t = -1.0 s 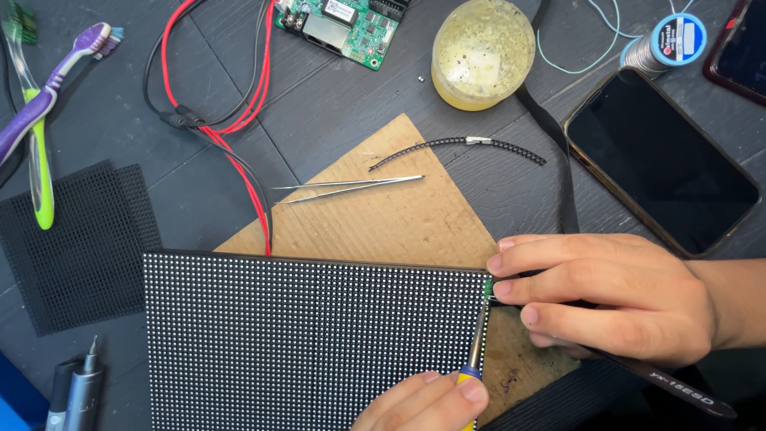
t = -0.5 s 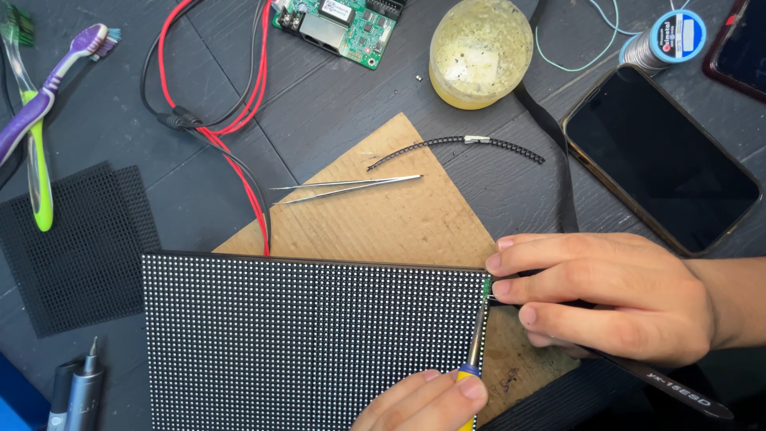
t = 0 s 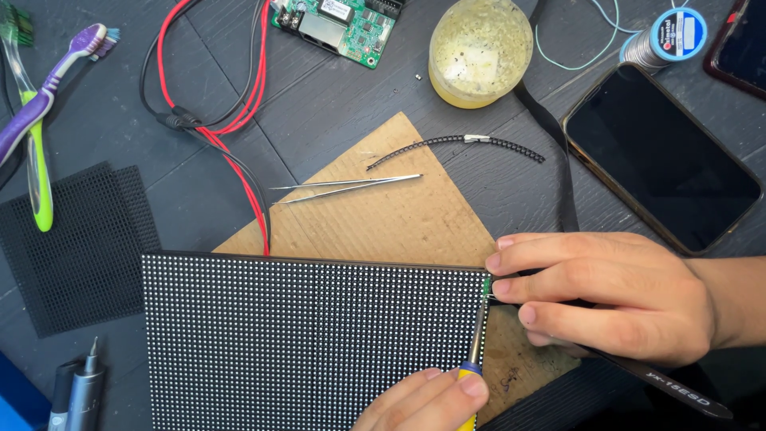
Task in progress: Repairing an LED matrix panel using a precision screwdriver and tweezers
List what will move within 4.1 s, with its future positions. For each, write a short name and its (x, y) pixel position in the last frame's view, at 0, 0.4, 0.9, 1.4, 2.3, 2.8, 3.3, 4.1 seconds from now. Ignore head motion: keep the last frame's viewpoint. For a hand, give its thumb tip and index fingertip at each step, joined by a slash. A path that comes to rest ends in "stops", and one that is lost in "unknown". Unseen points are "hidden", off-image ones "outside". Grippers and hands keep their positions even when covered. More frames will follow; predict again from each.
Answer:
left hand: (457, 410)/(476, 389) (466, 393)/(480, 391) (466, 391)/(481, 394) (464, 408)/(480, 391) (464, 409)/(481, 388) (464, 413)/(479, 390) (466, 409)/(481, 391) (460, 405)/(478, 384)

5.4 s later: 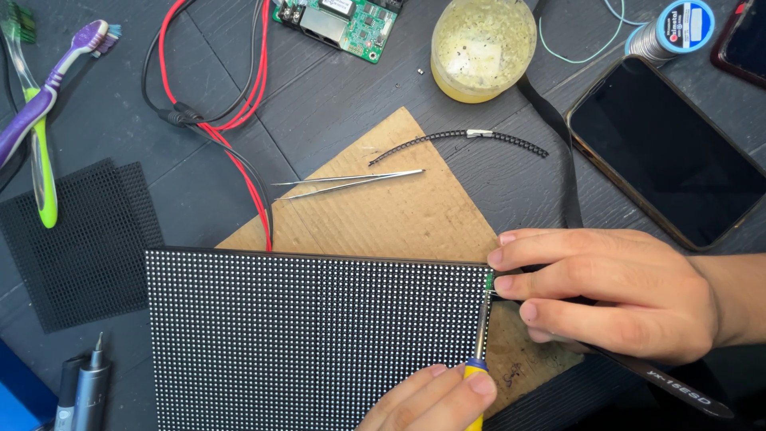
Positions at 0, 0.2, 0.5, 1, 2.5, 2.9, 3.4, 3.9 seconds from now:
left hand: (463, 404)/(482, 381) (464, 405)/(481, 382) (472, 386)/(482, 385) (470, 386)/(482, 387) (468, 401)/(486, 389) (475, 383)/(485, 386) (478, 378)/(485, 387) (476, 384)/(485, 387)
right hand: (562, 321)/(529, 308) (561, 320)/(529, 307) (564, 326)/(531, 308) (565, 324)/(530, 306) (553, 326)/(528, 307) (550, 326)/(529, 307) stops

